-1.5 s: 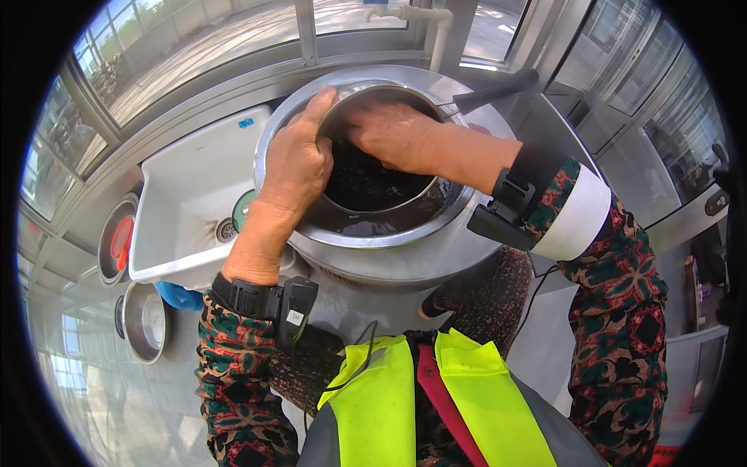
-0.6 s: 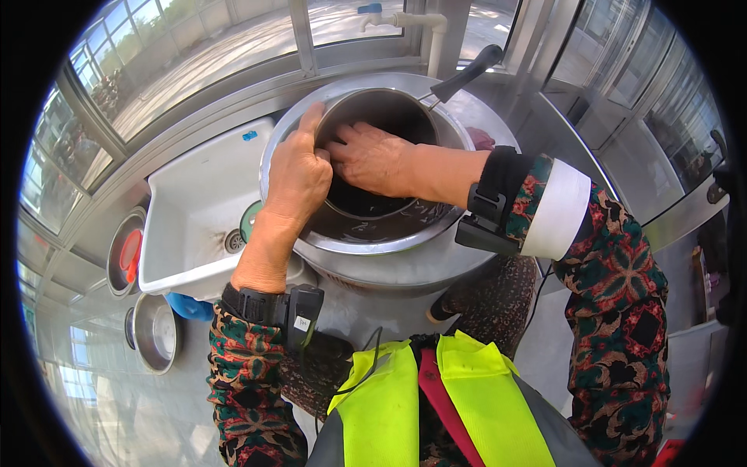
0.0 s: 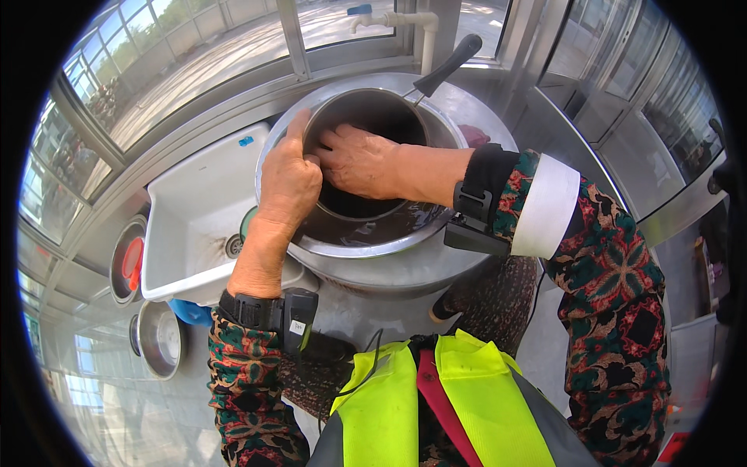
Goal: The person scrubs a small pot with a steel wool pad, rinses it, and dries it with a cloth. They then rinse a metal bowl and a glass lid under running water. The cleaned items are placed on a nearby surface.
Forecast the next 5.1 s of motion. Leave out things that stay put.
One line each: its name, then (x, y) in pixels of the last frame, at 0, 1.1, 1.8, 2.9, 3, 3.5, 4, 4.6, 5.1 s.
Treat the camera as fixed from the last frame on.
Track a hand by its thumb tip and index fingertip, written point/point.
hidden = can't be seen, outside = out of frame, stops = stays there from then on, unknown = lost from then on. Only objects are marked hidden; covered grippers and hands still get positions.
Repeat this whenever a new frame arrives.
small steel saucepan with black handle: (365, 152) (363, 144) (370, 153) (339, 123) (338, 123) (363, 148) (378, 152) (386, 154) (392, 148)
left hand: (304, 153)/(308, 110) (306, 155)/(306, 112) (307, 150)/(308, 106) (278, 117)/(285, 109) (280, 120)/(287, 112) (311, 125)/(313, 121) (322, 133)/(333, 126) (329, 137)/(329, 120) (329, 152)/(336, 142)
right hand: (344, 178)/(336, 171) (344, 148)/(337, 126) (386, 188)/(369, 189) (348, 149)/(329, 142) (362, 159)/(349, 152) (356, 182)/(341, 176) (356, 153)/(349, 147) (374, 171)/(365, 169) (401, 173)/(393, 170)

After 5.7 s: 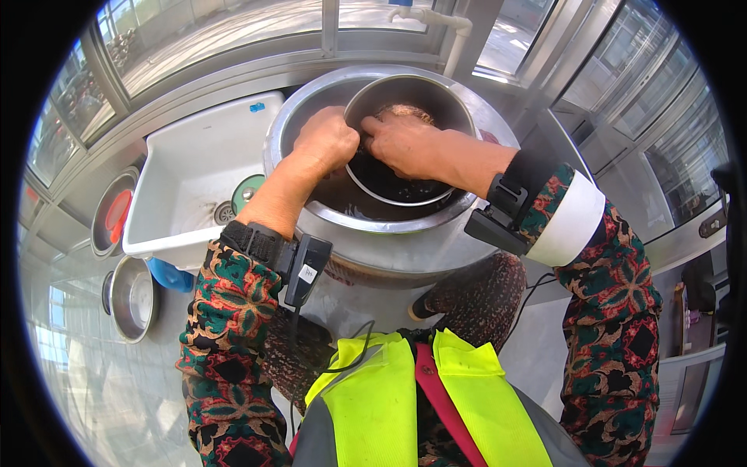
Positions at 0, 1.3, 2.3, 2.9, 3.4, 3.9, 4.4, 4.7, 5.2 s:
small steel saucepan with black handle: (409, 140) (419, 69) (342, 64) (346, 78) (364, 86) (367, 87) (371, 87) (368, 87) (366, 80)
steel wool pad: hidden hidden (307, 124) (330, 138) (342, 95) (350, 125) (333, 127) (370, 118) (355, 126)
left hand: (343, 136)/(351, 135) (346, 54)/(336, 27) (273, 82)/(296, 91) (285, 94)/(315, 101) (323, 131)/(331, 121) (321, 131)/(334, 121) (322, 133)/(327, 105) (319, 130)/(320, 105) (321, 128)/(321, 99)
right hand: (387, 158)/(380, 152) (384, 107)/(363, 94) (317, 140)/(294, 110) (345, 138)/(336, 120) (353, 77)/(338, 60) (373, 130)/(371, 124) (343, 119)/(336, 116) (372, 99)/(367, 98) (366, 120)/(360, 117)

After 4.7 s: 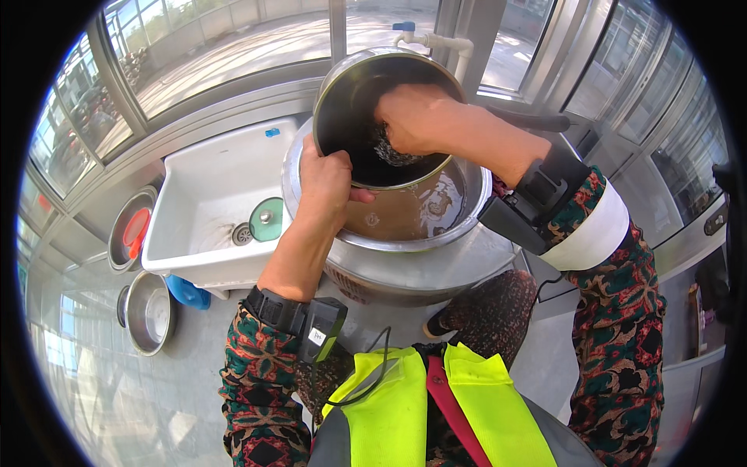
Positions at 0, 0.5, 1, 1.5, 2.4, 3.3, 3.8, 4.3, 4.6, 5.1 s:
steel wool pad: (393, 147) (379, 154) (357, 149) (368, 116) (359, 107) (354, 152) (350, 126) (390, 142) (347, 133) (358, 117)
left hand: (347, 160)/(345, 134) (349, 159)/(346, 129) (352, 154)/(347, 123) (352, 155)/(349, 125) (354, 159)/(356, 133) (345, 155)/(349, 135) (352, 155)/(357, 133) (349, 160)/(349, 134) (362, 169)/(362, 140) (347, 165)/(344, 133)
right hand: (395, 130)/(389, 127) (389, 149)/(383, 145) (359, 130)/(342, 129) (379, 100)/(366, 90) (373, 95)/(363, 85) (360, 149)/(353, 137) (366, 115)/(354, 102) (409, 146)/(396, 143) (357, 114)/(349, 106) (376, 102)/(353, 92)

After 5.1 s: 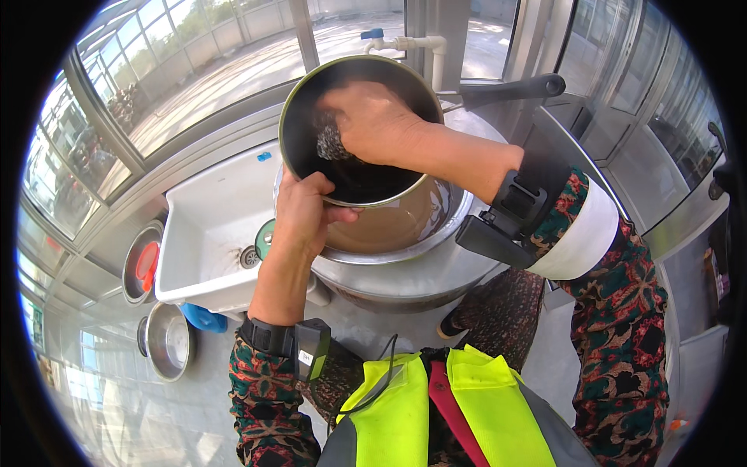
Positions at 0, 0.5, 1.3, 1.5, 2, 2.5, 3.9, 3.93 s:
small steel saucepan with black handle: (362, 130) (359, 124) (344, 119) (362, 126) (364, 120) (376, 141) (355, 127) (355, 128)
steel wool pad: (331, 139) (342, 168) (323, 166) (327, 172) (325, 116) (373, 195) hidden hidden
left hand: (328, 186)/(324, 154) (331, 181)/(323, 149) (322, 179)/(313, 146) (329, 182)/(318, 148) (337, 178)/(318, 141) (335, 189)/(320, 143) (316, 175)/(299, 133) (317, 174)/(300, 133)
right hand: (345, 121)/(324, 115) (346, 154)/(325, 152) (345, 169)/(324, 157) (340, 173)/(330, 160) (317, 103)/(314, 105) (357, 183)/(355, 174) (380, 131)/(373, 122) (375, 140)/(366, 126)

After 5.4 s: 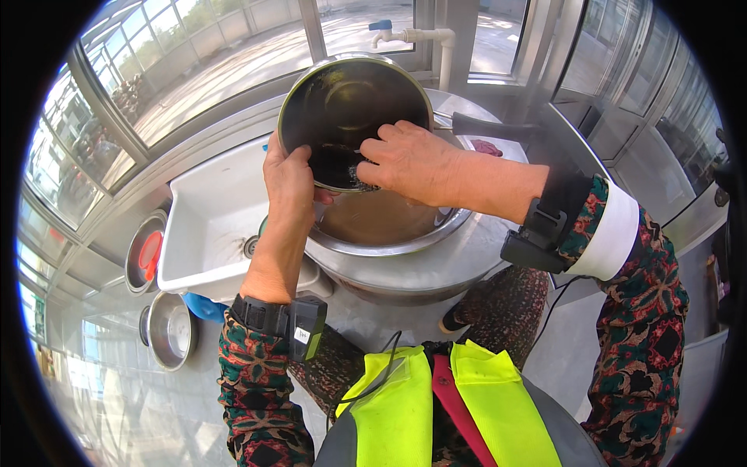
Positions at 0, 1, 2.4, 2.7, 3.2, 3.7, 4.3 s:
small steel saucepan with black handle: (355, 123) (371, 68) (210, 137) (209, 203) (229, 234) (212, 245) (214, 249)
steel wool pad: (360, 175) hidden (201, 100) (187, 184) (225, 218) (217, 232) (216, 243)
left hand: (306, 150)/(306, 123) (360, 177)/(361, 149) (258, 228)/(266, 211) (241, 266)/(243, 264) (253, 277)/(257, 278) (237, 292)/(240, 297) (242, 299)/(246, 301)
right hand: (390, 181)/(371, 174) (355, 138)/(347, 122) (237, 99)/(207, 92) (211, 183)/(194, 173) (237, 218)/(229, 212) (225, 233)/(226, 231) (230, 246)/(226, 238)

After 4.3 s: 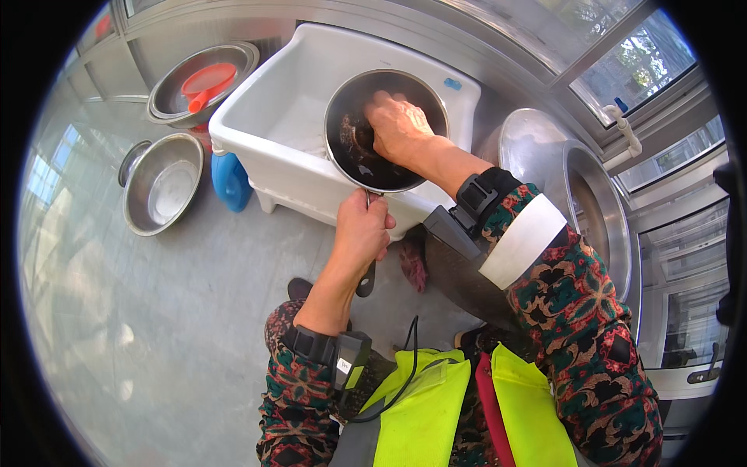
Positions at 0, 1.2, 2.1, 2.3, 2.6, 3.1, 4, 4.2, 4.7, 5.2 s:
small steel saucepan with black handle: (385, 131) (392, 136) (386, 139) (390, 142) stops
steel wool pad: (364, 121) (365, 133) (345, 169) (361, 120) (351, 153) (353, 157) (352, 164) (369, 118) (373, 187) (356, 129)
right hand: (383, 137)/(379, 125) (380, 125)/(379, 119) (364, 170)/(351, 167) (369, 136)/(363, 127) (374, 167)/(367, 162) (368, 167)/(358, 161) (355, 155)/(342, 143) (380, 98)/(384, 98) (386, 183)/(366, 183) (376, 142)/(375, 137)

